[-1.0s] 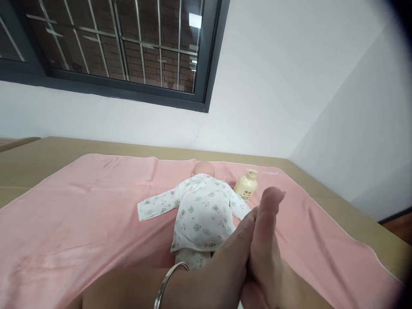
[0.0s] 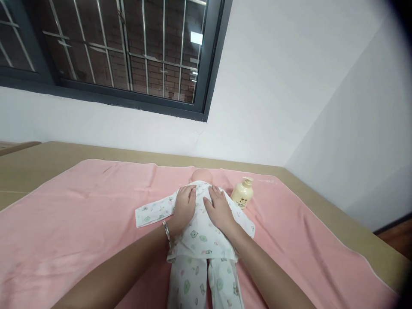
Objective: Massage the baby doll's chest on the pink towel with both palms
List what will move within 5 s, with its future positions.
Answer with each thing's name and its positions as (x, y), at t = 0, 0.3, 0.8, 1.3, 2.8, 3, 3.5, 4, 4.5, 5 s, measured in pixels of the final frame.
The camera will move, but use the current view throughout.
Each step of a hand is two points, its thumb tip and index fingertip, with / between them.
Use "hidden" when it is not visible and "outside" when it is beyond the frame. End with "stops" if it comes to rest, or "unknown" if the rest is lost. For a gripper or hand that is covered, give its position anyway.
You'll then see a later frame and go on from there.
right hand: (205, 198)/(209, 187) (204, 197)/(206, 185) (203, 200)/(203, 188) (200, 214)/(196, 196) (208, 196)/(205, 186) (209, 198)/(201, 189) (207, 195)/(206, 186) (208, 197)/(206, 191) (207, 196)/(207, 186) (208, 196)/(206, 186)

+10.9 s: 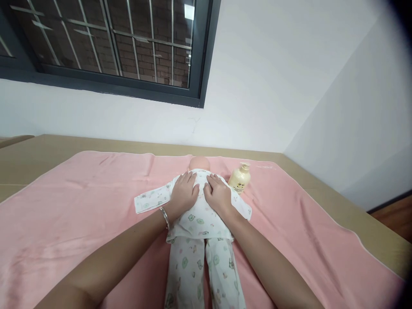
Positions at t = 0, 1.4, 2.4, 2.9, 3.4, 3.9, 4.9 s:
left hand: (197, 184)/(198, 174) (197, 185)/(197, 178) (196, 186)/(194, 178) (197, 184)/(197, 175) (196, 185)/(197, 176) (195, 184)/(198, 176) (236, 160)/(236, 159)
right hand: (208, 184)/(206, 176) (205, 186)/(206, 176) (205, 186)/(206, 177) (205, 185)/(204, 174) (203, 187)/(198, 177) (204, 186)/(201, 174) (258, 165)/(253, 151)

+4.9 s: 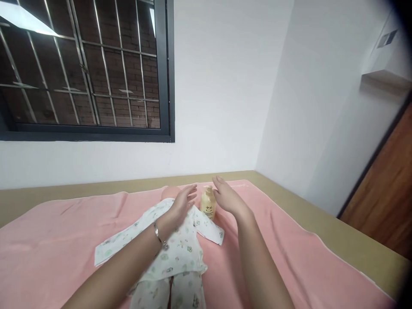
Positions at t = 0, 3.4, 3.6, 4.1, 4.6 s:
right hand: (215, 189)/(212, 177) (154, 219)/(153, 207) (166, 215)/(172, 205) (172, 211)/(177, 204) (166, 217)/(164, 208)

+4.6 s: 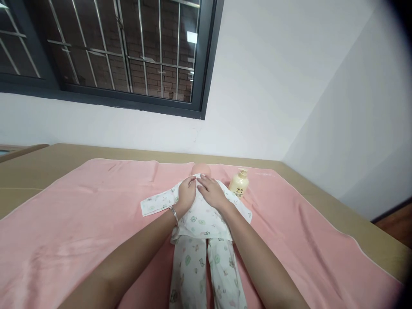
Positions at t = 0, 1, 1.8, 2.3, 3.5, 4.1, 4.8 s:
left hand: (194, 181)/(198, 178) (199, 185)/(201, 186) (198, 185)/(199, 184) (201, 187)/(203, 183) (198, 185)/(199, 180) (200, 186)/(201, 181) (200, 186)/(203, 181)
right hand: (199, 187)/(195, 179) (205, 187)/(202, 181) (207, 188)/(205, 182) (207, 189)/(204, 183) (208, 187)/(207, 179) (207, 187)/(204, 180) (207, 188)/(203, 180)

